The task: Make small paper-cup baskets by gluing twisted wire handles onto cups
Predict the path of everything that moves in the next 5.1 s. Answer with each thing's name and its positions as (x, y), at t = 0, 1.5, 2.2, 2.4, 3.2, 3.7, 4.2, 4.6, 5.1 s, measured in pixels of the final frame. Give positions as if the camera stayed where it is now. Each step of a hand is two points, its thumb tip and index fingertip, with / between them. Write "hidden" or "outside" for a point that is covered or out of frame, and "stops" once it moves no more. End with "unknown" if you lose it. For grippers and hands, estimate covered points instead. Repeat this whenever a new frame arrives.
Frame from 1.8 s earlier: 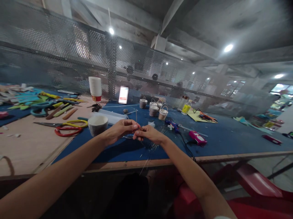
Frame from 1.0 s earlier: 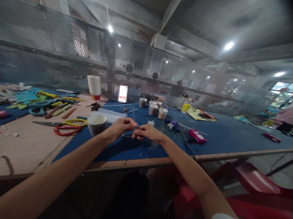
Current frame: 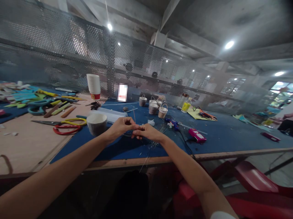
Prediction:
thin twisted silver wire: (136, 127) (136, 127) (137, 126) (137, 125) (137, 117) stops
left hand: (140, 126)/(135, 128) (139, 124)/(136, 126) (137, 127)/(137, 127) (136, 126)/(137, 126) (138, 117)/(138, 119) (136, 117)/(135, 116) (136, 116)/(135, 119) (137, 118)/(135, 121) (138, 117)/(137, 122)
right hand: (133, 132)/(132, 137) (134, 129)/(133, 135) (138, 124)/(138, 133) (140, 121)/(138, 127) (138, 114)/(138, 114) (138, 114)/(138, 114) (138, 114)/(138, 115) stops

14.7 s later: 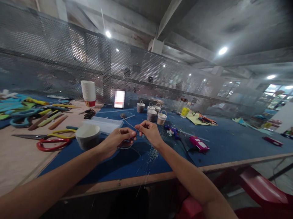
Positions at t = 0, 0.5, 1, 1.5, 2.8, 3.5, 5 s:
right hand: (136, 126)/(138, 130) (136, 126)/(139, 130) (137, 126)/(138, 129) (138, 124)/(135, 126) (139, 123)/(139, 126) (139, 124)/(139, 126) (144, 119)/(144, 124)

